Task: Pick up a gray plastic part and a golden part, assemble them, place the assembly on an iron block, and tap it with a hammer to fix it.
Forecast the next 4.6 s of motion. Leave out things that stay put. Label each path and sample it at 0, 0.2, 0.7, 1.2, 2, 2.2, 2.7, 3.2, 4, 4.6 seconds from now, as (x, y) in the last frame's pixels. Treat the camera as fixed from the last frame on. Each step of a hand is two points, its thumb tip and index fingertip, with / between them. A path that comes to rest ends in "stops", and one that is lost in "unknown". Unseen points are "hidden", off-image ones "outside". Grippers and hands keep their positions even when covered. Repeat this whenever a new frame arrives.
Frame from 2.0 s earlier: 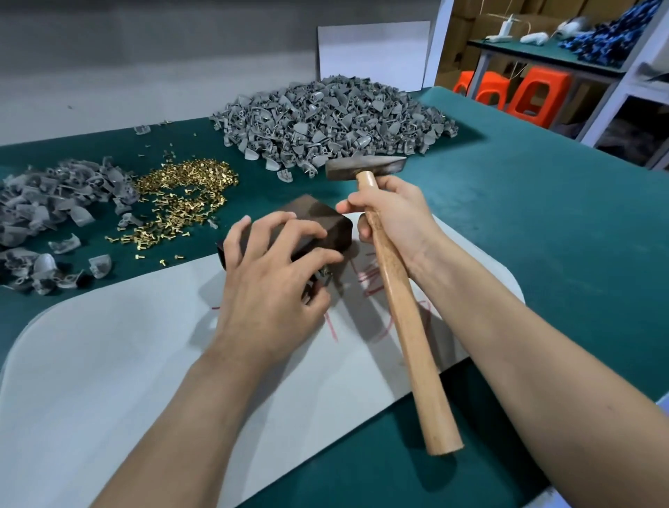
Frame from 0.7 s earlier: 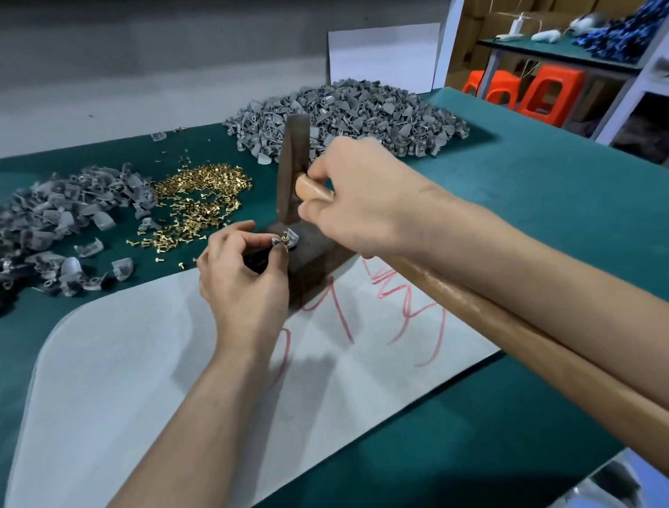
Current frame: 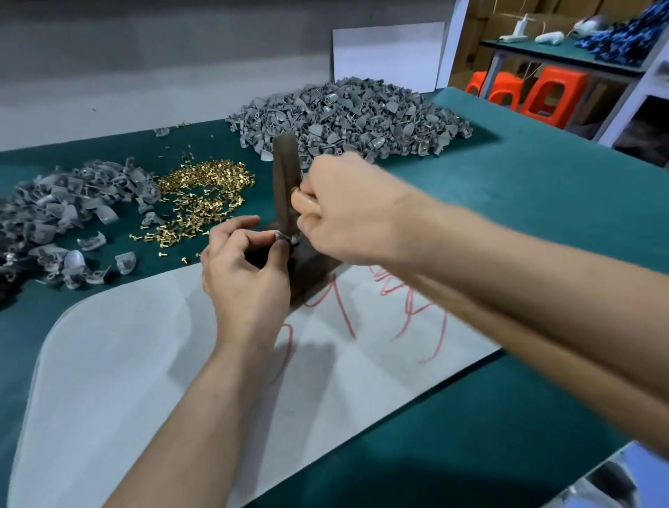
hammer with wooden handle: (460, 306) (450, 286) (451, 282) (450, 286) (451, 281) (450, 281) (451, 283) (448, 287) (432, 331) (432, 331)
left hand: (278, 240)/(282, 239) (280, 240)/(282, 239) (280, 236)/(283, 238) (286, 235)/(294, 242) (115, 225)/(116, 219) (118, 220)/(113, 208) (141, 200)/(171, 206) (193, 246)/(204, 247) (309, 221)/(301, 198) (277, 245)/(281, 200)
right hand: (300, 198)/(325, 198) (300, 190)/(324, 195) (336, 161)/(346, 187) (385, 182)/(370, 187) (380, 181)/(368, 187) (380, 181)/(367, 188) (378, 182)/(365, 188) (374, 186)/(363, 195) (318, 232)/(309, 219) (324, 219)/(326, 220)

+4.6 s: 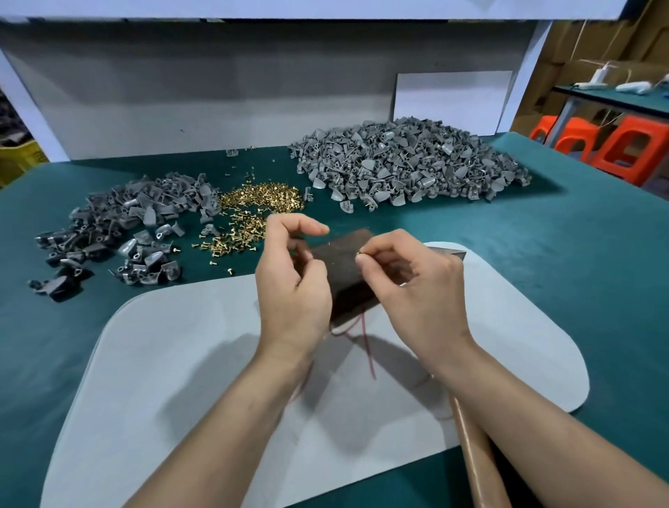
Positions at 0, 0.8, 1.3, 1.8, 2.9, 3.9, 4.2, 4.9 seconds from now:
gray plastic part: hidden (343, 252) (354, 250) (356, 256) (359, 256) (358, 256) (359, 258) (360, 267)
left hand: (313, 272)/(323, 233) (344, 257)/(347, 235) (351, 270)/(358, 262) (353, 255)/(361, 241) (361, 256)/(359, 228) (360, 258)/(361, 245) (365, 259)/(364, 248) (367, 271)/(362, 265)
right hand: (360, 255)/(362, 256) (363, 252)/(365, 255) (367, 257)/(367, 256) (365, 259)/(364, 255) (369, 255)/(369, 256) (366, 257)/(373, 261) (367, 258)/(373, 262) (367, 266)/(369, 270)

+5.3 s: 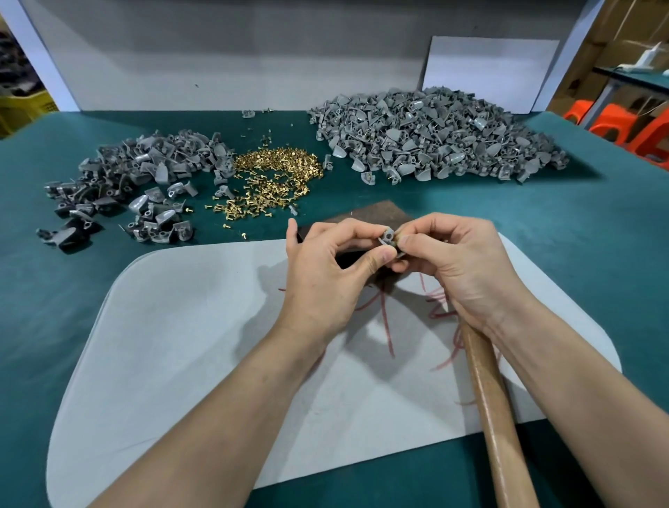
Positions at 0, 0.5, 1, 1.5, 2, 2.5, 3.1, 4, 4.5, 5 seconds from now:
hammer with wooden handle: (484, 367) (484, 367) (484, 367) (484, 367) (484, 367) (489, 367) (557, 340) (539, 315) (526, 335) (517, 336)
gray plastic part: (388, 239) (389, 239) (390, 240) (389, 236) (389, 235) (366, 233) (367, 234) (367, 234) (365, 234) (364, 240)
small golden rivet: hidden hidden (397, 244) (397, 238) (398, 236) (363, 229) stops
left hand: (397, 247)/(395, 236) (399, 247)/(396, 232) (396, 245)/(399, 231) (393, 238)/(393, 233) (394, 234)/(391, 231) (355, 234)/(359, 231) stops
right hand: (393, 242)/(396, 243) (393, 245)/(396, 246) (393, 245)/(397, 247) (406, 229)/(396, 239) (407, 225)/(396, 230) (435, 265)/(469, 273) (413, 215)/(439, 231) (393, 181)/(418, 194) (390, 199)/(414, 216) (374, 202)/(401, 224)

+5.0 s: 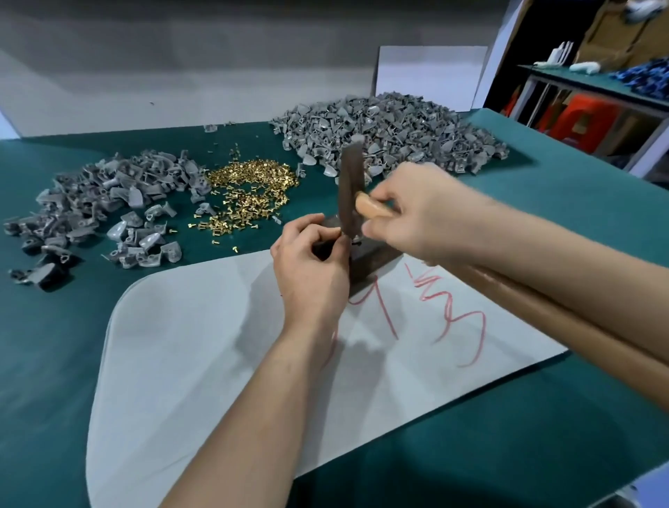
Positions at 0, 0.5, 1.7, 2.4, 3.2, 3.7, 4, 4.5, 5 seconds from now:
hammer with wooden handle: (507, 299) (518, 299) (469, 333) (442, 339) (457, 335) (484, 340) (482, 339) (543, 319) (521, 307)
gray plastic part: (354, 240) (354, 234) (356, 235) (384, 244) (384, 240) (371, 237) (372, 235) (356, 234) (356, 233)
small golden rivet: (350, 232) (350, 232) (354, 230) hidden hidden (371, 229) (371, 227) (354, 230) (353, 231)
left hand: (343, 235)/(349, 237) (343, 234)/(348, 234) (342, 232)/(353, 233) (375, 240)/(376, 242) (372, 234)/(375, 237) (359, 226)/(368, 225) (359, 224)/(367, 234) (342, 236)/(347, 236) (345, 237)/(345, 235)
right hand: (365, 205)/(391, 222) (375, 202)/(409, 209) (399, 215)/(402, 231) (374, 229)/(380, 243) (382, 224)/(386, 238) (453, 222)/(469, 235) (432, 241)/(466, 252) (441, 231)/(452, 215) (387, 190)/(404, 209)

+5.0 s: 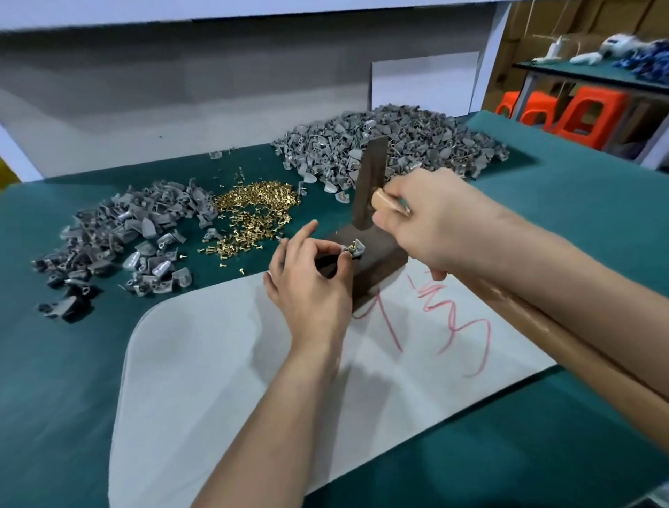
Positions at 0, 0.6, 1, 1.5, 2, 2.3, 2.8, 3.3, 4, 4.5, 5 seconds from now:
hammer with wooden handle: (517, 314) (515, 309) (507, 304) (519, 305) (506, 305) (517, 293) (486, 331) (465, 339) stops
gray plastic part: (355, 248) (356, 248) (354, 248) (352, 246) (353, 249) (353, 248) (351, 245) (358, 248) (369, 252) (374, 251) (376, 253)
small golden rivet: (352, 246) (351, 247) (350, 246) (348, 245) (349, 247) (350, 247) (347, 244) hidden hidden (380, 253) (381, 258)
left hand: (345, 252)/(344, 251) (345, 252)/(345, 255) (344, 251)/(344, 254) (342, 252)/(343, 254) (342, 253)/(344, 250) (343, 253)/(345, 249) (344, 252)/(345, 255) (367, 263)/(364, 266) (361, 238)/(366, 250) (367, 236)/(380, 242) (368, 237)/(377, 252)
right hand: (380, 206)/(397, 224) (365, 215)/(381, 233) (367, 199)/(376, 222) (373, 212)/(389, 231) (367, 208)/(375, 225) (374, 197)/(387, 218) (415, 227)/(422, 242) (391, 245)/(376, 228) (364, 269)/(360, 244) (365, 266)/(377, 257) (363, 271)/(383, 263)

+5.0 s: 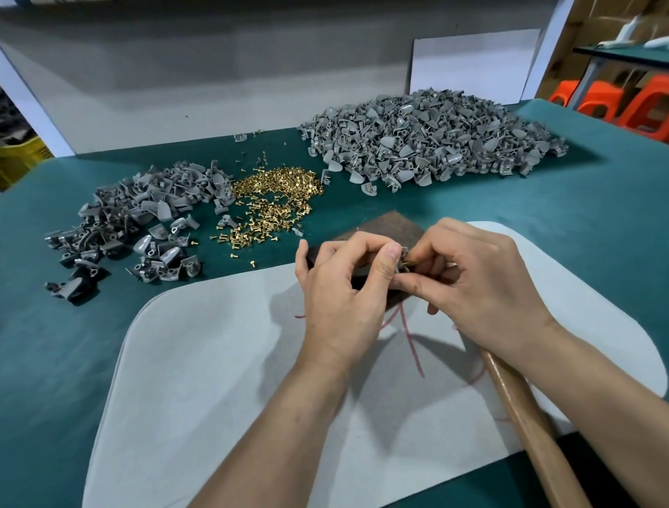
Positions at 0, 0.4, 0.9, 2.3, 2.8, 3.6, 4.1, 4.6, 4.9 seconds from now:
gray plastic part: (402, 259) (398, 261) (400, 258) (402, 237) (413, 235) (409, 237) stops
small golden rivet: (408, 264) (403, 267) hidden (416, 237) (416, 238) (416, 239) (417, 239) (415, 244) (414, 244)
left hand: (394, 239)/(404, 257) (391, 241)/(400, 261) (392, 238)/(402, 251) (406, 250)/(396, 215) (414, 246)/(417, 208) (418, 248)/(407, 202) (415, 250)/(410, 205) (410, 251)/(409, 216) (411, 250)/(408, 216)
right hand: (385, 278)/(410, 270) (389, 278)/(396, 275) (401, 254)/(403, 264) (416, 235)/(418, 242) (416, 234)/(417, 242) (415, 236)/(419, 242) (414, 238)/(420, 245) (412, 242)/(414, 248) (412, 241)/(413, 248)

